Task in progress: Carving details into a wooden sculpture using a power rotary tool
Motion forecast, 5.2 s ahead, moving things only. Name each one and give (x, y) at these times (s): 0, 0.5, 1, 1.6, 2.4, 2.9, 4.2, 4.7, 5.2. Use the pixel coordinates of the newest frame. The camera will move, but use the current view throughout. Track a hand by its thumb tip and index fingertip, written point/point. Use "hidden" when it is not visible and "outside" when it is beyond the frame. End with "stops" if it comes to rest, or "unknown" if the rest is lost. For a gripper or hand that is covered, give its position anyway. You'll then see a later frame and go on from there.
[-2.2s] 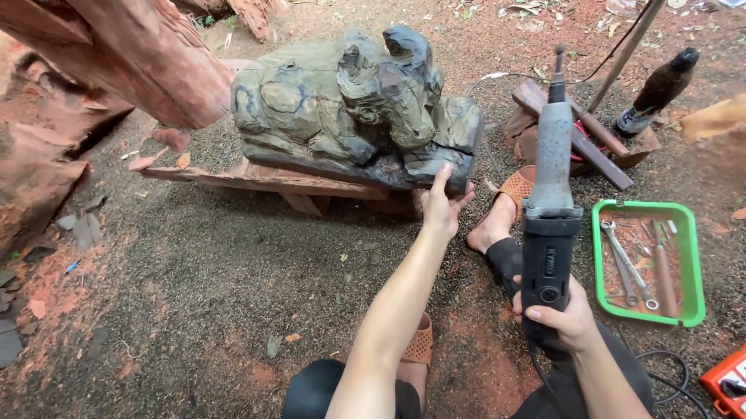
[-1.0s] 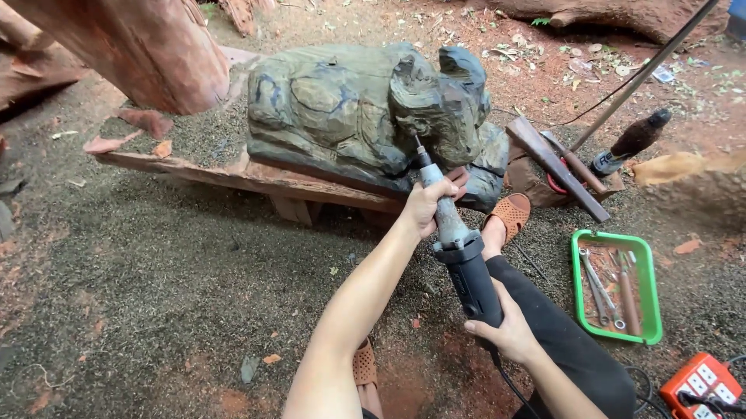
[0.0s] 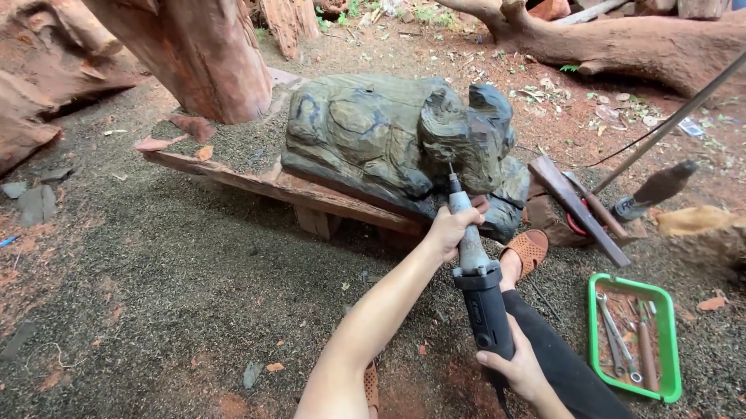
black and silver rotary tool: (477, 274) (474, 272) (472, 275) (471, 276) (468, 273) (464, 276) outside outside outside
left hand: (476, 218)/(484, 203) (470, 218)/(480, 207) (473, 221)/(480, 204) (474, 221)/(479, 206) (469, 220)/(475, 203) (467, 218)/(465, 213) outside outside outside/(244, 418)
right hand: (481, 358)/(488, 313) (478, 355)/(489, 308) (478, 360)/(485, 315) (478, 360)/(478, 316) (476, 359)/(480, 312) (477, 364)/(481, 312) (512, 283)/(508, 261) (482, 232)/(472, 229) (486, 223)/(479, 226)

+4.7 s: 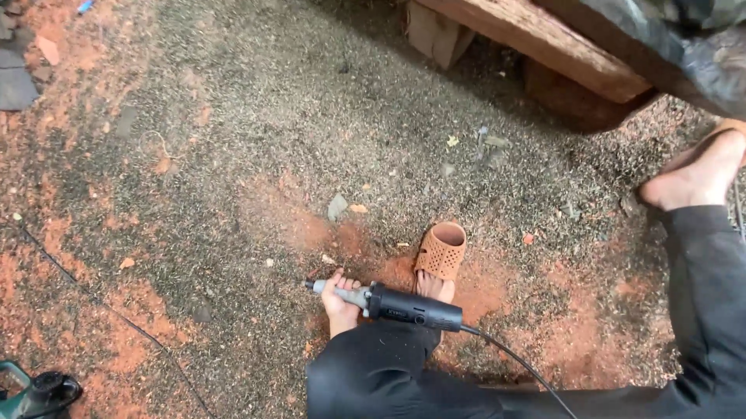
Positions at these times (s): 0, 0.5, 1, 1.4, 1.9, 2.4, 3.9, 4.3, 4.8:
black and silver rotary tool: (382, 303) (377, 297) (371, 283) (395, 234) (518, 222) (630, 235) (669, 185) (678, 194) (682, 190)
cigarette: hidden hidden outside (457, 389) hidden hidden hidden hidden hidden
left hand: (337, 276)/(339, 270) (335, 268)/(337, 263) (333, 252)/(333, 250) (360, 172)/(353, 177) (532, 133)/(536, 122) (703, 137)/(691, 134) (731, 72)/(723, 82) (736, 82)/(737, 92) (729, 78)/(729, 81)
right hand: (729, 120)/(703, 109) (741, 103)/(717, 103) outside (732, 134)/(711, 142) (729, 122)/(724, 117) (626, 356)/(640, 261) (662, 311)/(698, 238) (675, 322)/(703, 247) (677, 320)/(715, 245)

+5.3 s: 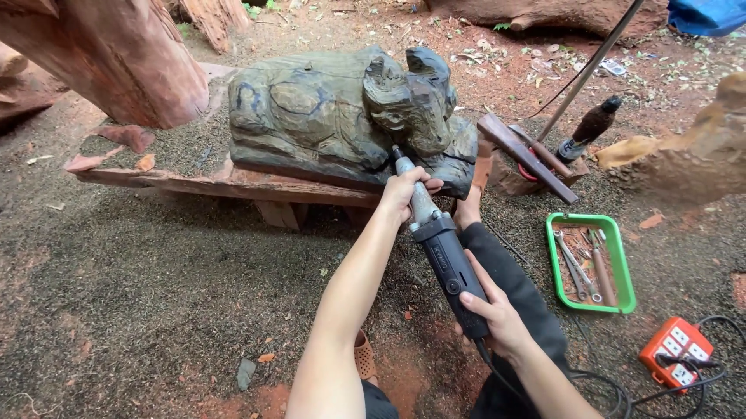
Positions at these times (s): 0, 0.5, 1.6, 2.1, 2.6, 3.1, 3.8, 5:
black and silver rotary tool: (434, 230) (437, 238) (438, 238) (442, 245) (458, 232) (462, 226) stops
left hand: (422, 175)/(427, 176) (429, 183)/(435, 184) (431, 186)/(432, 189) (441, 187)/(448, 183) (453, 169)/(445, 163) (454, 164)/(451, 168) (457, 167)/(450, 162) (461, 164)/(457, 170)
right hand: (463, 299)/(465, 252) (461, 312)/(468, 260) (456, 316)/(464, 266) (456, 328)/(465, 276) (475, 313)/(481, 260) (479, 306)/(477, 264) stops

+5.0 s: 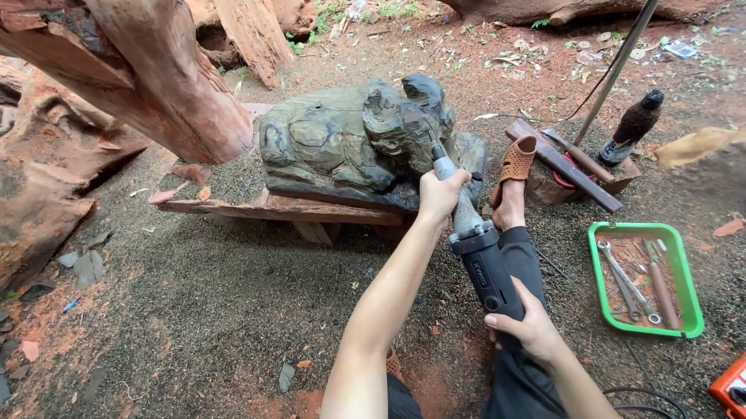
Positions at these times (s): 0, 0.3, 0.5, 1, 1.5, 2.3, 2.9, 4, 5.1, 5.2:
black and silver rotary tool: (474, 239) (474, 241) (472, 239) (472, 240) (472, 240) (476, 246) (476, 247) (481, 253) stops
left hand: (464, 175)/(462, 181) (463, 178)/(459, 171) (462, 178)/(459, 172) (461, 179)/(456, 170) (461, 181)/(455, 170) (468, 182)/(465, 183) (465, 188)/(457, 172) (472, 192)/(454, 176) stops
right hand: (489, 320)/(492, 278) (492, 323)/(495, 277) (489, 323)/(493, 276) (489, 323)/(492, 275) (488, 324)/(493, 277) (491, 329)/(492, 284) (493, 331)/(497, 284) (498, 337)/(500, 289) stops

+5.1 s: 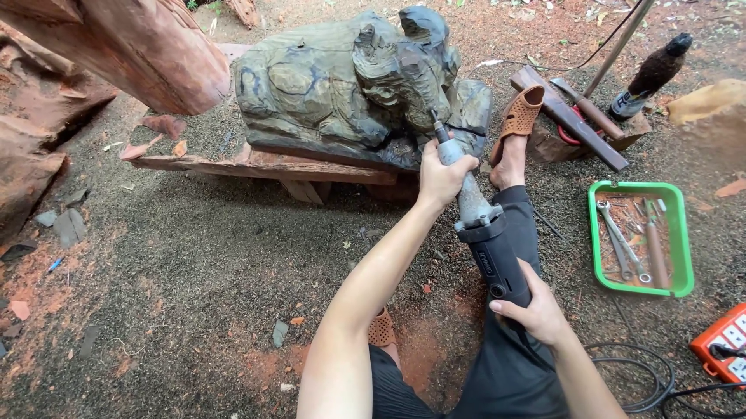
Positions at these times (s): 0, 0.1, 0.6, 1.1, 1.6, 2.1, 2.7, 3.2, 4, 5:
left hand: (471, 161)/(451, 137) (474, 161)/(448, 143) (470, 164)/(453, 138) (477, 166)/(449, 142) (471, 169)/(454, 138) (474, 166)/(452, 137) (473, 167)/(458, 136) (473, 161)/(457, 137) (485, 158)/(460, 139) (480, 148)/(470, 147)

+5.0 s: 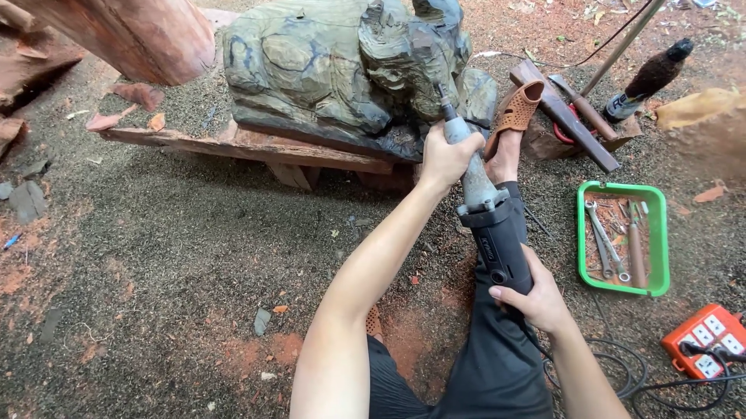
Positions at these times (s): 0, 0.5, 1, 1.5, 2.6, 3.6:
right hand: (488, 295)/(501, 247) (483, 290)/(498, 240) (484, 289)/(499, 239) (486, 287)/(501, 236) (499, 301)/(507, 251) (516, 290)/(531, 221)

